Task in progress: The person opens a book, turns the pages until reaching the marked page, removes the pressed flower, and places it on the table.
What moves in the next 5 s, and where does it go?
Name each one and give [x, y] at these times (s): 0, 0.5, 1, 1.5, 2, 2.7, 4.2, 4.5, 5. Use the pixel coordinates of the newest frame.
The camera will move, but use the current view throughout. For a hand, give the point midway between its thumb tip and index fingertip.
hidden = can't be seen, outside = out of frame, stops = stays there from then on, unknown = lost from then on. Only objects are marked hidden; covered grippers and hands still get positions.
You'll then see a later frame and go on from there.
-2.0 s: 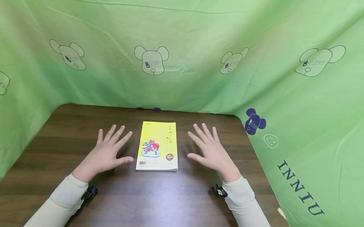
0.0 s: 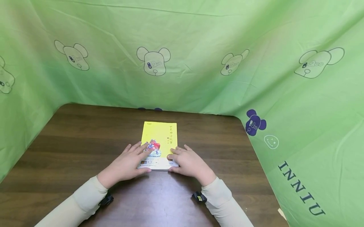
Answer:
yellow paperback book: [159, 146] [159, 145] [159, 146] [159, 145] [158, 146] [155, 146] [145, 145] stops
left hand: [162, 160] [165, 164] [165, 163] [163, 160] [160, 149] [152, 146] [146, 157] [148, 159] [154, 163]
right hand: [178, 164] [179, 161] [179, 157] [186, 149] [179, 161] [179, 163] [184, 167] [185, 164] [182, 155]

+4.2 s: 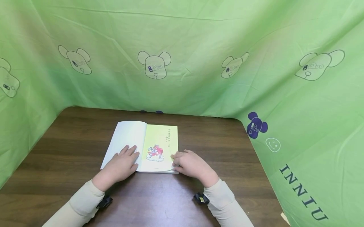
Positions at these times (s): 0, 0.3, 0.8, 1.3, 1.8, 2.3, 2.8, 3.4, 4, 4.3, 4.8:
left hand: [147, 159] [149, 161] [154, 165] [153, 163] [152, 149] [146, 146] [147, 151] [148, 159] [149, 160] [152, 160] [154, 164]
right hand: [185, 169] [185, 166] [182, 157] [183, 152] [185, 149] [179, 166] [179, 167] [181, 168] [186, 169] [186, 166] [184, 156]

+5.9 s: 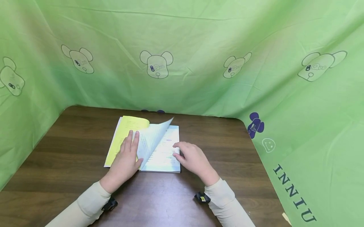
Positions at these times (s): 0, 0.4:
right hand: [183, 150] [180, 161]

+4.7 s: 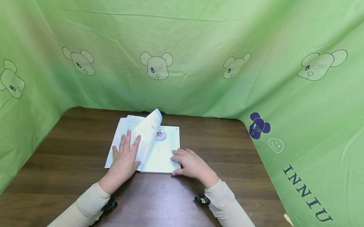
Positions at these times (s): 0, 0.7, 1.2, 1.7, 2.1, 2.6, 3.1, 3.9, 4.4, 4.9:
left hand: [149, 150] [151, 159] [151, 161] [151, 161] [152, 161] [156, 165] [154, 153] [151, 151] [152, 156] [150, 159]
right hand: [182, 166] [182, 167] [185, 168] [187, 166] [186, 160] [185, 153] [186, 148] [182, 165] stops

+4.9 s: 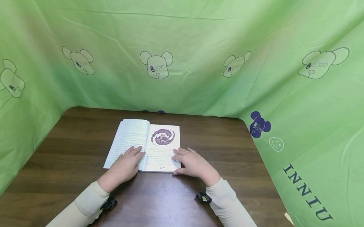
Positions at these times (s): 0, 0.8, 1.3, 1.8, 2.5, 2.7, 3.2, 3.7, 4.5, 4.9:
left hand: [150, 158] [150, 159] [151, 159] [156, 161] [155, 157] [151, 149] [149, 149] [152, 154] [150, 158] [153, 159]
right hand: [183, 166] [187, 166] [186, 161] [186, 154] [185, 148] [185, 150] [180, 165] [182, 166] [182, 165] [187, 166]

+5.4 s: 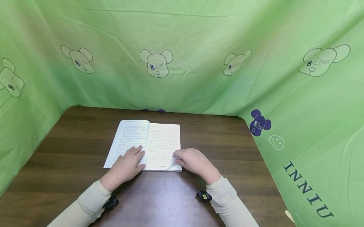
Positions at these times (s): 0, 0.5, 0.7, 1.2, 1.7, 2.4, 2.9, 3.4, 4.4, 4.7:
right hand: [185, 159] [185, 155] [184, 153] [184, 151] [185, 147] [183, 162] [183, 165] [185, 166] [186, 158] [185, 154]

